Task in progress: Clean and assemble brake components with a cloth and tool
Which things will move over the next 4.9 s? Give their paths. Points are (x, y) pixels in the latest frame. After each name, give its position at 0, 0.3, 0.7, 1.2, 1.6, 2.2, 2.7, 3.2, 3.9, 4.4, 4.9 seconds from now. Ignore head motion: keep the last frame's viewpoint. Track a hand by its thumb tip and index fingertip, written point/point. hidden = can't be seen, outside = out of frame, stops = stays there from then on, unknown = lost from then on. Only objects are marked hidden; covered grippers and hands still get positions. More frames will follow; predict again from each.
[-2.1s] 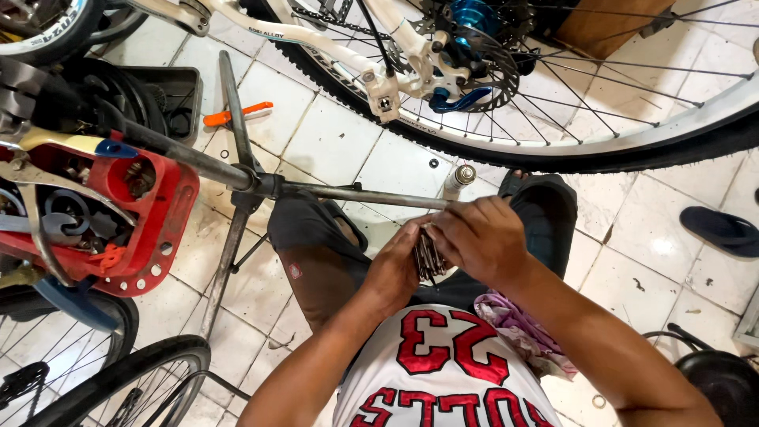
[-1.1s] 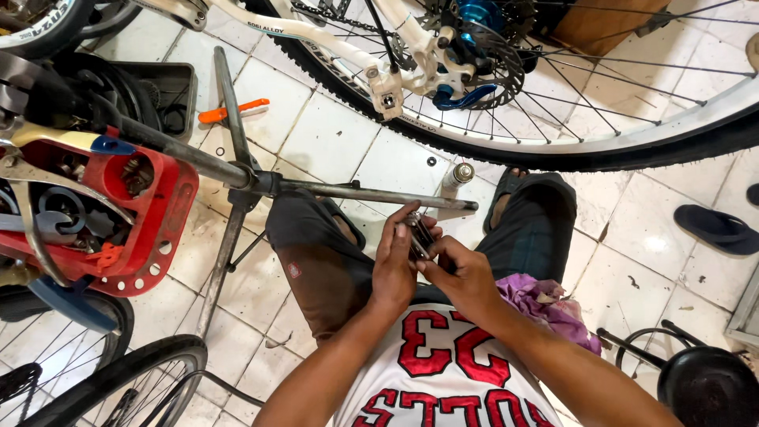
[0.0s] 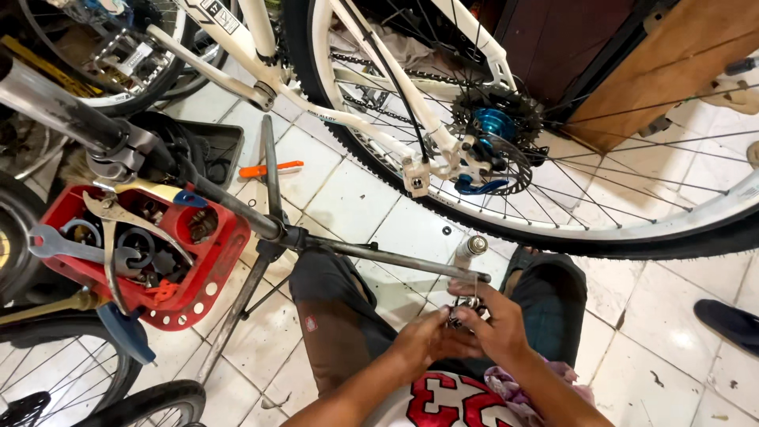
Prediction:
folding hex-key multi-tool: (467, 313) (477, 309) (461, 351) (460, 265) (424, 219) (426, 216) (426, 197) stops
white disc brake caliper: (415, 178) (415, 178) (429, 190) (399, 191) (395, 187) (393, 182) stops
left hand: (450, 306)/(473, 319) (403, 239)/(409, 223) (412, 183)/(427, 177) (381, 153)/(433, 180) (381, 153)/(426, 176) (381, 149)/(423, 171) (376, 146)/(421, 166) (371, 147)/(416, 160) (401, 189)/(409, 167) (400, 189)/(406, 170) (402, 196)/(404, 171)
right hand: (457, 309)/(454, 292) (471, 278)/(464, 269) (442, 334)/(430, 313) (448, 268)/(440, 242) (420, 231)/(416, 215) (418, 221)/(417, 212) (412, 217)/(419, 213) (410, 215)/(419, 210) (423, 224)/(425, 211) (419, 217)/(423, 208) (415, 218)/(419, 206)

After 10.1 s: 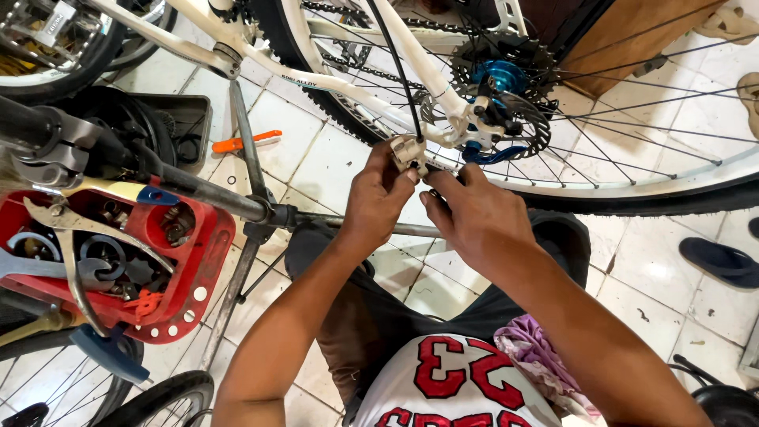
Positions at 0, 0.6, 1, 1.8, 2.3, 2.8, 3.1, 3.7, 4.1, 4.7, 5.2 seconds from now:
folding hex-key multi-tool: (444, 176) (474, 221) (481, 215) (447, 183) (454, 183) (456, 183) (456, 185) (471, 203) (457, 191) (442, 185) (440, 184)
white disc brake caliper: (409, 155) (416, 167) (421, 179) (414, 165) (414, 161) (414, 161) (415, 159) (417, 175) (407, 167) (401, 172) (406, 174)
left hand: (410, 170)/(406, 142) (412, 180)/(414, 158) (412, 190)/(424, 168) (411, 178)/(412, 153) (410, 174)/(403, 145) (411, 179)/(405, 147) (413, 172)/(407, 146) (412, 188)/(418, 162) (398, 194)/(393, 157) (409, 199)/(395, 154) (408, 201)/(392, 152)
right hand: (426, 197)/(429, 184) (462, 218)/(457, 204) (465, 212)/(462, 192) (432, 206)/(432, 189) (430, 203)/(435, 186) (433, 203)/(436, 189) (432, 202)/(437, 188) (447, 202)/(459, 198) (432, 188)/(437, 180) (414, 182)/(420, 174) (412, 178)/(424, 171)

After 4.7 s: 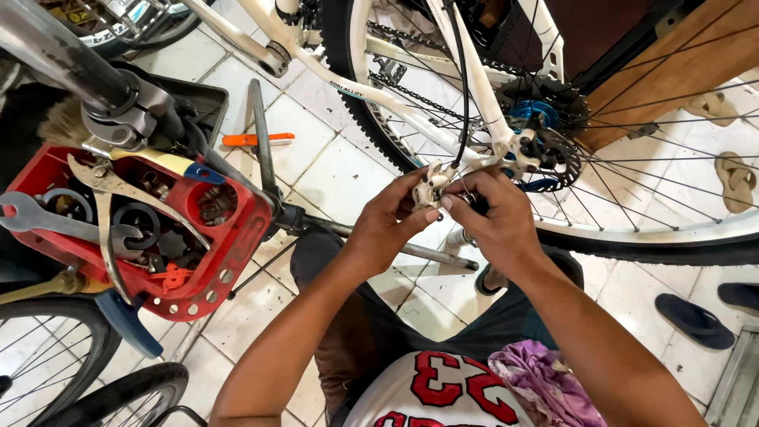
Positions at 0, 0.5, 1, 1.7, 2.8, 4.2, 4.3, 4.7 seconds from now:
folding hex-key multi-tool: (471, 204) (468, 202) (473, 241) (479, 237) (475, 227) (475, 202) (475, 202) (473, 211)
right hand: (445, 197)/(451, 191) (444, 193)/(454, 189) (450, 198)/(447, 193) (459, 203)/(460, 199) (457, 194)/(459, 181) (442, 198)/(449, 197) stops

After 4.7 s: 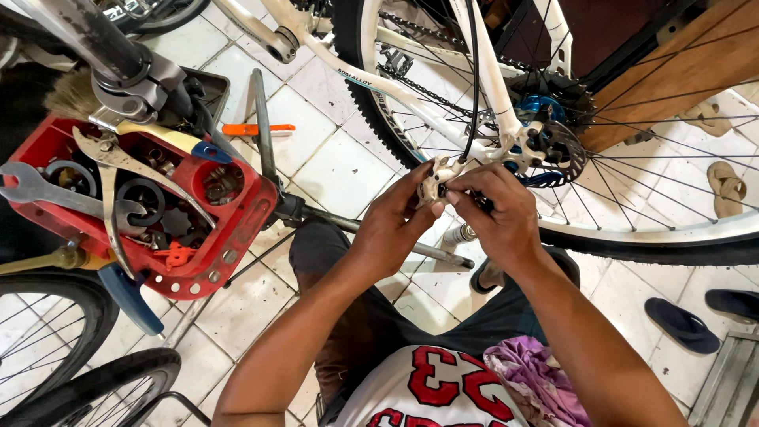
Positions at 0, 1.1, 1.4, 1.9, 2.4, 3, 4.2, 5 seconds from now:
folding hex-key multi-tool: (478, 202) (469, 239) (473, 236) (476, 237) (476, 235) (472, 243) stops
white disc brake caliper: (438, 183) (442, 177) (442, 175) (444, 174) (444, 172) (438, 183) (446, 197) (446, 190)
left hand: (439, 202)/(431, 158) (436, 186)/(436, 167) (432, 186)/(431, 167) (438, 183)/(438, 166) (438, 185)/(438, 165) (437, 192)/(437, 182) (439, 198)/(452, 190) (444, 211)/(447, 187)
right hand: (450, 188)/(453, 185) (454, 194)/(449, 176) (444, 187)/(444, 180) (450, 188)/(444, 189) (453, 185)/(446, 185) (449, 200)/(443, 196) (455, 212)/(447, 212) (456, 205)/(446, 207)

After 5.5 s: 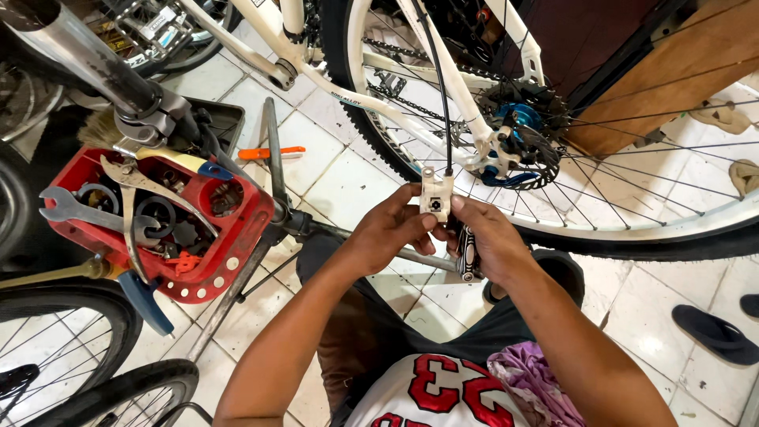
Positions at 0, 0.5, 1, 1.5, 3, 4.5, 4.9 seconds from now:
folding hex-key multi-tool: (467, 251) (477, 245) (499, 251) (491, 243) (455, 236) (465, 255) (459, 251)
white disc brake caliper: (435, 198) (446, 197) (449, 198) (435, 198) (416, 204) (430, 200) (431, 197)
left hand: (431, 219)/(434, 195) (436, 216)/(424, 170) (425, 206)/(446, 182) (408, 201)/(434, 181) (391, 212)/(415, 193) (425, 225)/(416, 185) (430, 226)/(412, 183)
right hand: (453, 203)/(443, 219) (458, 227)/(455, 214) (490, 218)/(480, 204) (457, 214)/(461, 202) (418, 235)/(422, 215) (448, 223)/(441, 209) (445, 206)/(434, 193)

